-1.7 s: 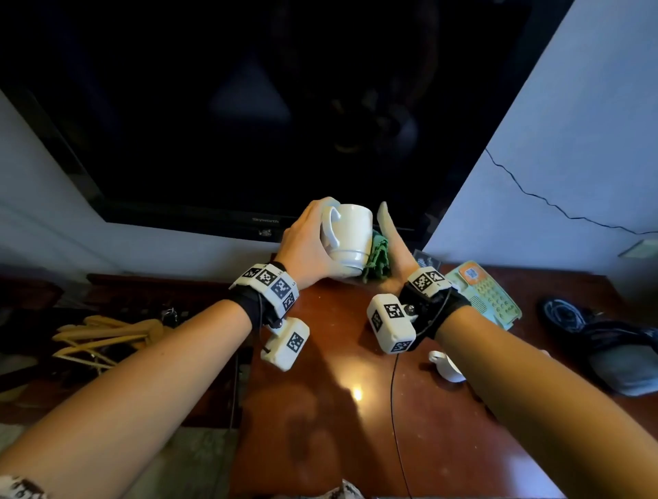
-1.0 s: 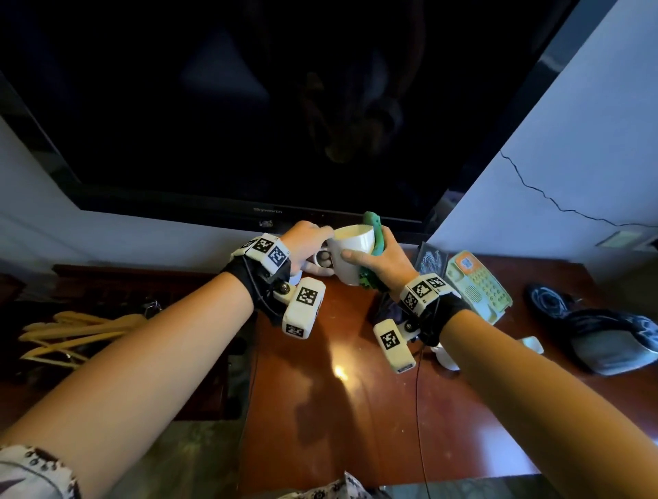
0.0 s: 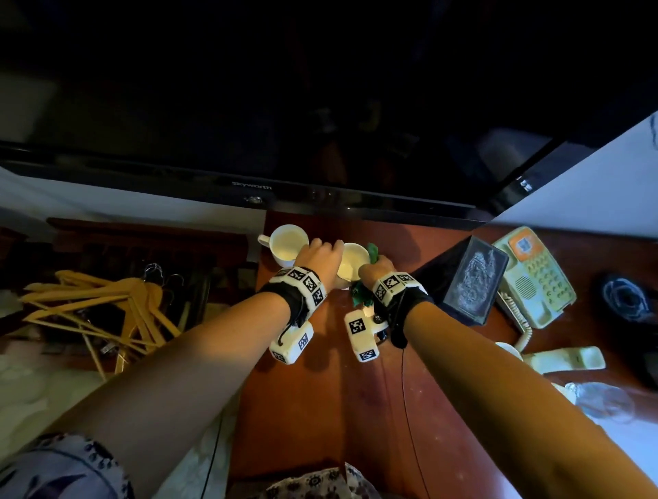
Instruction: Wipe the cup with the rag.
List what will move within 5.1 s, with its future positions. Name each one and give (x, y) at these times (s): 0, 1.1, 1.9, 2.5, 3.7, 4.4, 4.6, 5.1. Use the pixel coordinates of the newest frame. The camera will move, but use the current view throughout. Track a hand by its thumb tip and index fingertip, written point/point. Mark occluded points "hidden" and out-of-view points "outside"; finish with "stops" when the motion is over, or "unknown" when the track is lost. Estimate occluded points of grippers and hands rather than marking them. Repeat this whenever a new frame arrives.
green rag: (364, 280) (372, 265) (456, 361) (598, 414) (528, 386) (492, 383) (497, 383) (507, 343)
white ceramic mug: (351, 264) (351, 247) stops
white ceramic mug: (508, 351) (508, 351) (508, 351) (501, 368) (445, 366) (445, 352) (446, 354) (462, 350)
left hand: (349, 283)/(336, 246) (348, 260)/(341, 229) (439, 348)/(440, 337) (548, 388)/(539, 369) (500, 389)/(460, 358) (460, 403)/(450, 335) (459, 401)/(453, 342) (500, 404)/(482, 330)
right hand: (363, 272)/(365, 264) (370, 252)/(387, 259) (463, 339)/(434, 335) (593, 394)/(586, 393) (523, 368)/(524, 370) (490, 365)/(492, 366) (497, 366)/(499, 362) (509, 350)/(505, 329)

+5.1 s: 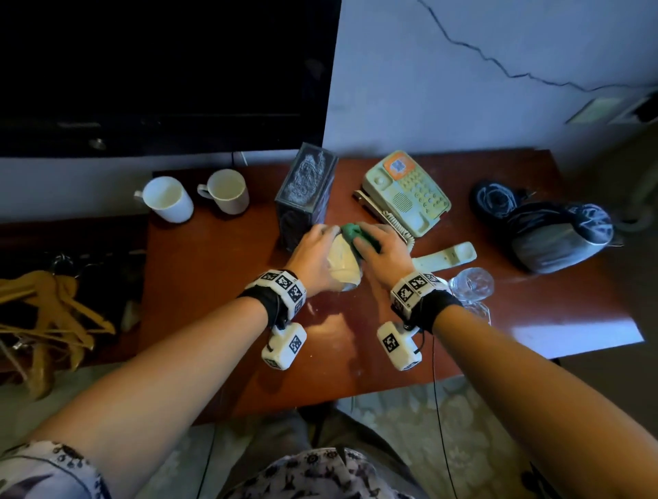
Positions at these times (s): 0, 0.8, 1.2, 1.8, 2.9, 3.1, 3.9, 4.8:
green rag: (357, 236) (352, 164) (309, 149) (303, 59) (296, 104) (301, 123) (324, 135) (321, 70)
white ceramic mug: (343, 262) (344, 171) (312, 130) (298, 127) (279, 87) (270, 86) (277, 98) (300, 105)
left hand: (353, 287)/(336, 230) (346, 212)/(333, 134) (297, 194)/(282, 99) (270, 197)/(260, 84) (270, 155)/(235, 41) (263, 158)/(227, 33) (258, 165)/(228, 25) (292, 174)/(270, 48)
right hand: (356, 240)/(357, 226) (343, 168)/(337, 156) (300, 162)/(293, 149) (286, 58)/(287, 41) (281, 83)/(279, 78) (293, 71)/(291, 69) (323, 100)/(313, 107) (308, 45)/(304, 39)

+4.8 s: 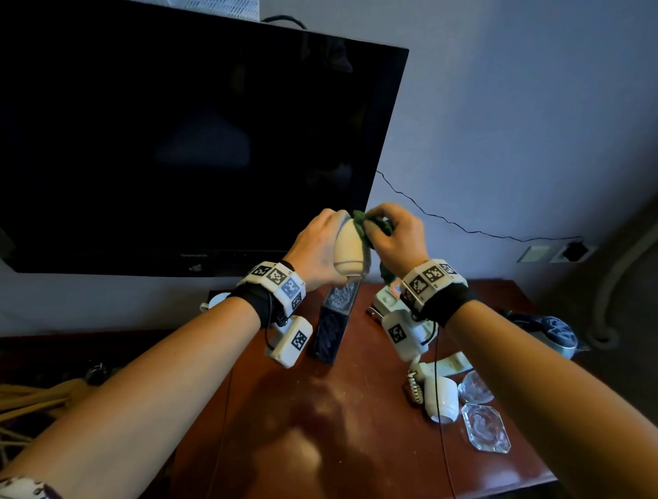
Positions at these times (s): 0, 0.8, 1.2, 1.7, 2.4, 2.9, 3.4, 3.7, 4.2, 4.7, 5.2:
green rag: (372, 233) (368, 245) (371, 270) (368, 249) (364, 236) (359, 237) (368, 257) (368, 271) (364, 260) (350, 270) (349, 265)
white ceramic mug: (351, 247) (341, 235) (344, 243) (338, 243) (340, 245) (332, 239) (336, 242) (337, 244) (328, 258) (320, 243) (324, 241)
left hand: (356, 280)/(348, 223) (344, 267)/(333, 213) (343, 279)/(331, 216) (340, 277)/(327, 221) (342, 278)/(332, 225) (336, 269)/(321, 218) (338, 274)/(318, 216) (343, 277)/(319, 219) (331, 288)/(320, 234) (329, 275)/(310, 223) (331, 273)/(316, 221)
right hand: (367, 223)/(365, 221) (368, 216)/(367, 219) (365, 247)/(356, 250) (371, 230)/(370, 229) (359, 221)/(359, 220) (352, 223)/(351, 221) (370, 234)/(366, 240) (362, 248)/(347, 255) (365, 236)/(362, 239) (342, 249)/(338, 242) (341, 240)/(341, 237)

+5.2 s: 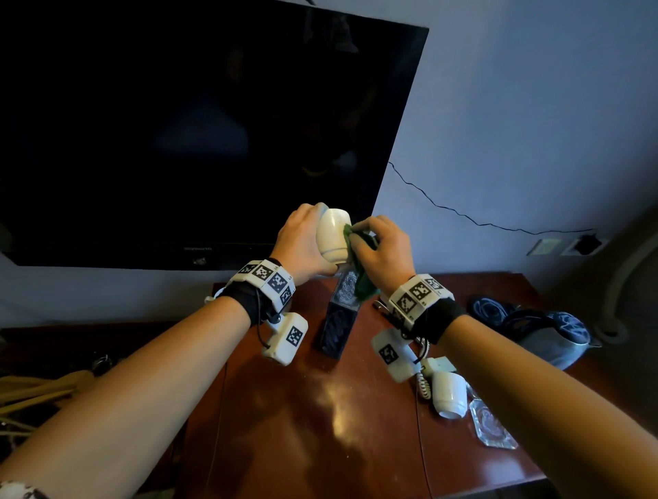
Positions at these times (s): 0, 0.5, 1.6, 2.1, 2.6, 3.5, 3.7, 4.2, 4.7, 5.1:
green rag: (361, 261) (364, 227) (349, 279) (371, 263) (387, 271) (311, 289) (287, 293) (255, 332) (257, 338) (256, 347)
white ceramic mug: (334, 237) (344, 243) (324, 241) (342, 243) (334, 256) (272, 293) (256, 302) (244, 333) (243, 335) (240, 342)
left hand: (342, 270)/(326, 215) (352, 276)/(338, 214) (328, 276)/(313, 217) (356, 280)/(338, 220) (352, 289)/(331, 229) (277, 321)/(258, 272) (247, 330)/(245, 274) (224, 313)/(224, 324) (216, 329)/(216, 330) (212, 334)/(212, 333)
right hand: (352, 235)/(352, 232) (354, 219)/(351, 213) (347, 249)/(346, 247) (367, 234)/(364, 232) (372, 236)/(365, 251) (281, 266)/(278, 269) (258, 280)/(266, 285) (234, 315)/(239, 314) (246, 313)/(252, 313) (245, 329)/(248, 329)

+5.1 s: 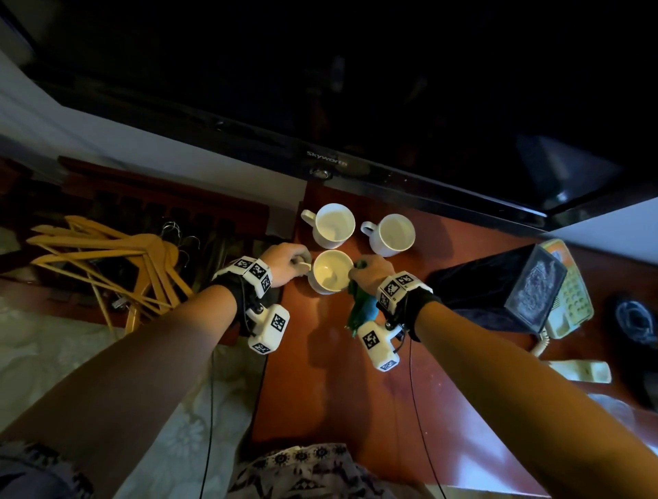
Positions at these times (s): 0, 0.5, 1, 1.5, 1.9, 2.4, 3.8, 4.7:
green rag: (361, 300) (359, 294) (381, 297) (504, 383) outside outside outside (640, 433)
white ceramic mug: (554, 413) (554, 413) (554, 413) (554, 413) (554, 413) (554, 413) (617, 403) (636, 379)
left hand: (309, 267)/(310, 265) (312, 260)/(309, 257) (322, 252)/(320, 236) (497, 374)/(495, 352) (635, 486)/outside (614, 466)/(611, 454) (626, 437)/(619, 382) outside/(614, 357)
right hand: (351, 274)/(353, 274) (352, 264)/(353, 261) (367, 283)/(385, 261) (516, 392)/(518, 348) outside/(652, 498) outside outside outside/(642, 398)

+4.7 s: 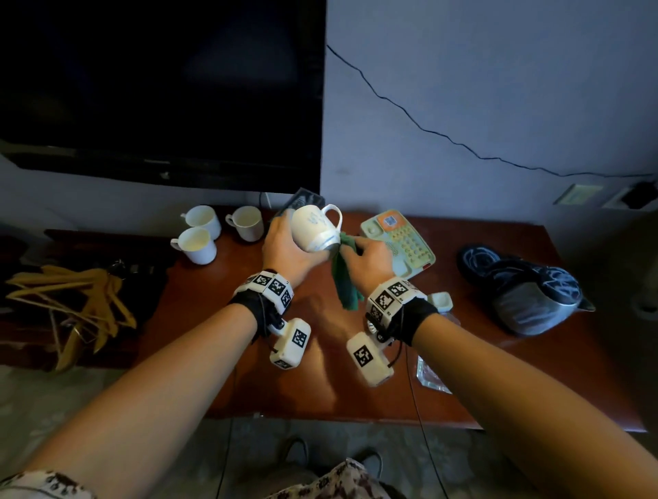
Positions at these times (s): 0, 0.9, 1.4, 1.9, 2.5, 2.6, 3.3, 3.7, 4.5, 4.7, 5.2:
green rag: (345, 274) (302, 263) (292, 237) (309, 260) (316, 252) (313, 251) (318, 212) (306, 197) (297, 212) (310, 197) (298, 195)
white ceramic mug: (315, 228) (282, 224) (279, 221) (282, 216) (291, 213) (290, 210) (292, 211) (294, 203) stops
left hand: (336, 251)/(301, 219) (287, 248)/(255, 198) (285, 245)/(254, 198) (296, 239)/(263, 198) (295, 246)/(270, 204) (293, 243)/(268, 203) (295, 242)/(276, 185) (298, 237)/(280, 183) (297, 232)/(273, 182) (298, 230)/(280, 173) (289, 233)/(272, 171)
right hand: (344, 247)/(339, 248) (296, 246)/(291, 227) (290, 242)/(283, 225) (315, 235)/(308, 218) (311, 240)/(312, 218) (309, 243)/(307, 219) (320, 197)/(316, 177) (308, 206)/(299, 185) (303, 222)/(292, 202) (310, 196)/(302, 176) (298, 200)/(291, 181)

